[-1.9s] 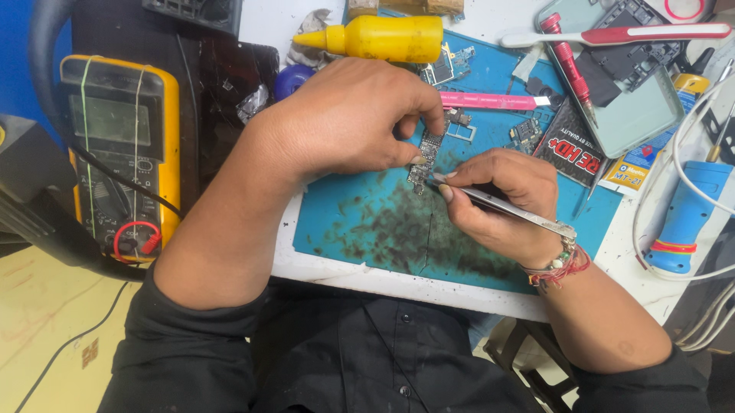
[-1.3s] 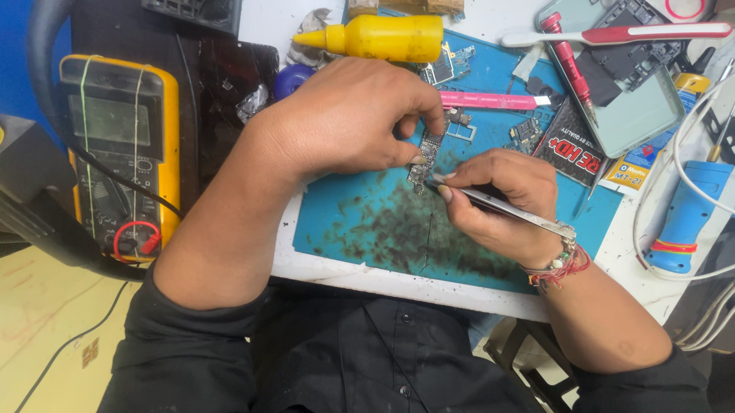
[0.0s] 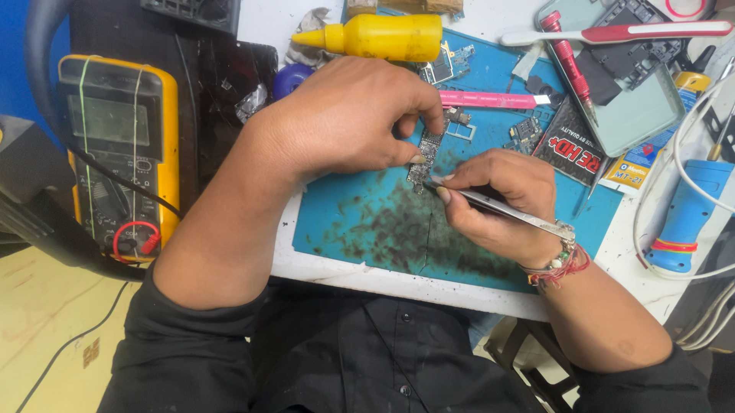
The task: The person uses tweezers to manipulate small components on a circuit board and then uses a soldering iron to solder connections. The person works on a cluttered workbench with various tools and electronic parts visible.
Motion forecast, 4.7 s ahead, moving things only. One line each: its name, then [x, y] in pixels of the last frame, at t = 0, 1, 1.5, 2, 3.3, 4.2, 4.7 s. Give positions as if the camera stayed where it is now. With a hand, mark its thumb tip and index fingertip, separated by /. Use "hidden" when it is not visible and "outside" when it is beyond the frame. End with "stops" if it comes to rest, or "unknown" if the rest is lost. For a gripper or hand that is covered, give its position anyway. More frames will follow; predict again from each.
metal tweezers: [501, 208] [500, 206] [501, 204] [517, 206] [508, 248] [503, 207] [501, 220]
left hand: [409, 155]/[429, 129] [409, 155]/[429, 129] [410, 154]/[429, 128] [426, 112]/[449, 95] [424, 233]/[421, 222] [413, 210]/[403, 171] [413, 209]/[403, 172]
right hand: [445, 193]/[457, 184] [446, 189]/[456, 181] [446, 190]/[458, 180] [458, 180]/[468, 179] [435, 222]/[444, 212] [449, 190]/[448, 175] [445, 200]/[446, 191]

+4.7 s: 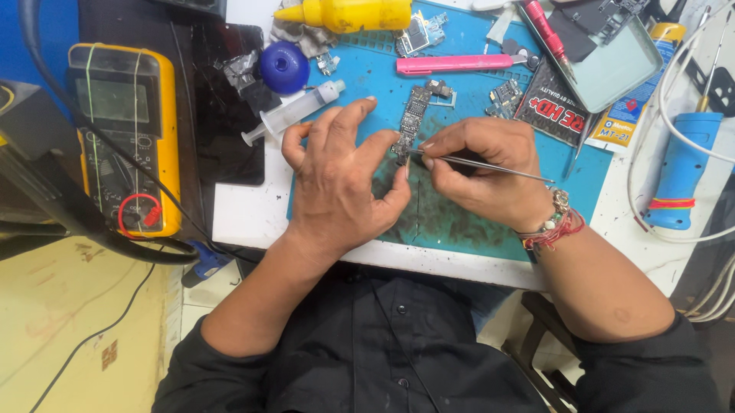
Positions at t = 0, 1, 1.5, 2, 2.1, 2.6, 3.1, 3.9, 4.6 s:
metal tweezers: [482, 166] [493, 111] stops
narrow phone circuit board: [411, 119] [427, 126] [424, 128] stops
gray soldering iron: hidden hidden hidden [408, 79] [550, 131] [593, 303] [550, 250] [500, 221] [497, 221]
left hand: [403, 174]/[391, 137] [412, 188]/[400, 146] [414, 209]/[411, 150] [415, 233]/[425, 203] [432, 297]/[447, 271] [382, 260]/[384, 248] [383, 207]/[380, 183] [381, 200]/[380, 173] [381, 198]/[380, 173]
right hand: [434, 163]/[433, 153] [425, 137]/[434, 92] unknown

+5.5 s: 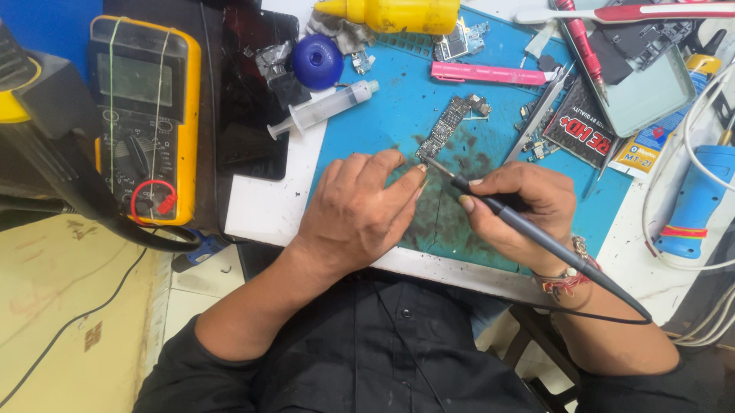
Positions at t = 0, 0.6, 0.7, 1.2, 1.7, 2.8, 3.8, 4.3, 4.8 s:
gray soldering iron: [523, 226] [523, 223] [523, 225] [523, 223] [524, 223] [526, 227] [525, 223] [532, 223] [548, 198]
left hand: [415, 194]/[417, 168] [416, 193]/[418, 168] [416, 193]/[418, 168] [415, 193]/[418, 168] [415, 194]/[417, 169] [416, 193]/[417, 169] [415, 194]/[417, 169] [414, 194]/[416, 169] [434, 181]/[422, 147]
right hand: [468, 197]/[480, 186] [470, 196]/[482, 184] [470, 195]/[482, 184] [469, 197]/[481, 186] [472, 196]/[483, 187] [472, 197]/[484, 187] [472, 196]/[483, 186] [481, 189]/[492, 179] [516, 170]/[528, 158]

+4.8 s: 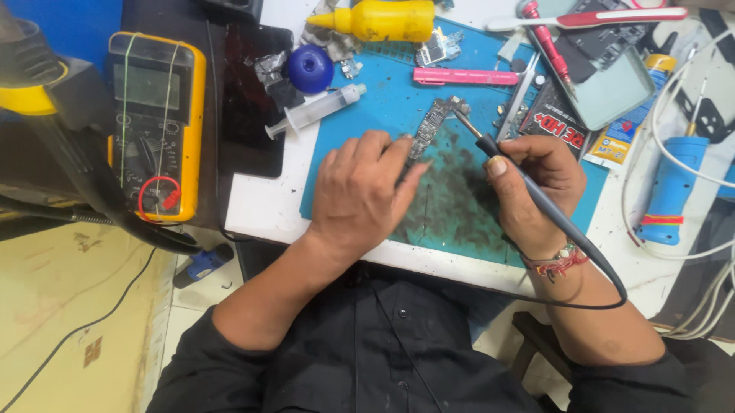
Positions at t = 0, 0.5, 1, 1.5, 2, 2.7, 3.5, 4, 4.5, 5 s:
narrow phone circuit board: [427, 128] [437, 161] [427, 158] stops
gray soldering iron: [528, 187] [522, 202] [509, 215] [504, 211] stops
left hand: [420, 173]/[408, 141] [376, 163]/[414, 139] [393, 173]/[397, 145] [401, 174]/[403, 152] stops
right hand: [497, 162]/[507, 151] [483, 172]/[494, 159] [456, 186]/[467, 175] [452, 185]/[461, 172] [451, 185]/[461, 172] [451, 184]/[461, 171] stops

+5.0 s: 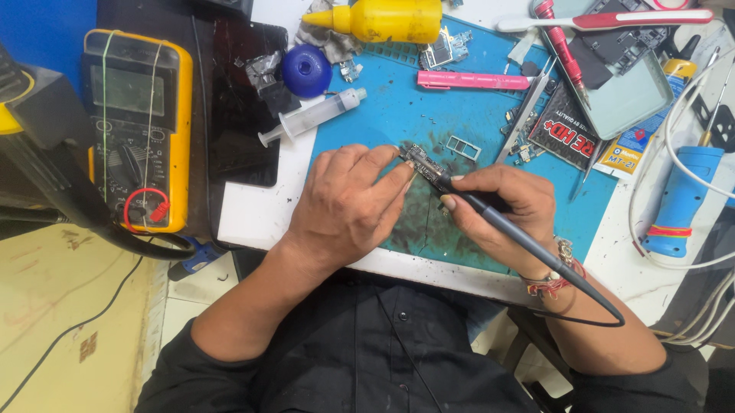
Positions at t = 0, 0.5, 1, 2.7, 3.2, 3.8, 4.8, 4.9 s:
gray soldering iron: [503, 224] [506, 223] [506, 223] [502, 223] [500, 222] [501, 222] [515, 221] [517, 215]
right hand: [450, 197]/[459, 181] [455, 193]/[465, 179] [457, 195]/[467, 181] [450, 196]/[459, 180] [450, 196]/[459, 178] [451, 194]/[459, 178] [461, 188]/[467, 171] [468, 180]/[473, 160]

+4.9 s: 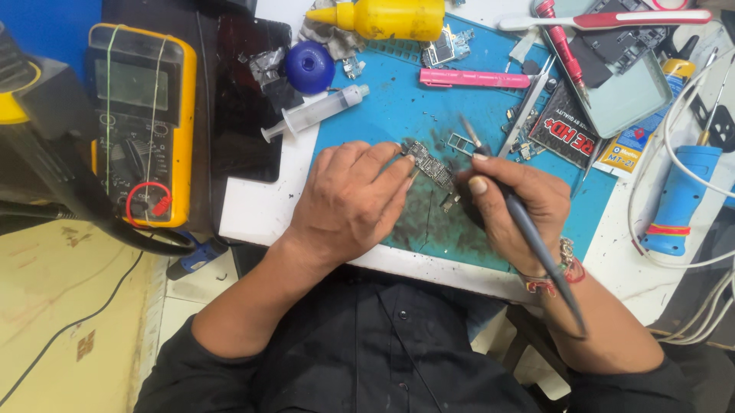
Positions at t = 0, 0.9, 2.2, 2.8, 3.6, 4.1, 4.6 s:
gray soldering iron: [519, 216] [480, 217] [507, 221] [499, 189] [497, 194] [512, 198] [498, 241]
round blue spool: [309, 67] [307, 74] [303, 87] [384, 172] [386, 168] [388, 163] [390, 162]
crumpled gray rag: [332, 36] [332, 36] [332, 37] [370, 100] stops
left hand: [406, 185]/[407, 160] [326, 93]/[285, 54] [304, 82]/[286, 79] [385, 181]/[371, 162] [401, 176]/[391, 151] [401, 168]/[390, 144] [404, 164]/[389, 138]
right hand: [470, 181]/[476, 161] [441, 202]/[459, 166] [464, 183]/[474, 159] [442, 174]/[466, 150] [461, 168]/[475, 142] [477, 179]/[493, 137] [452, 205]/[469, 192]

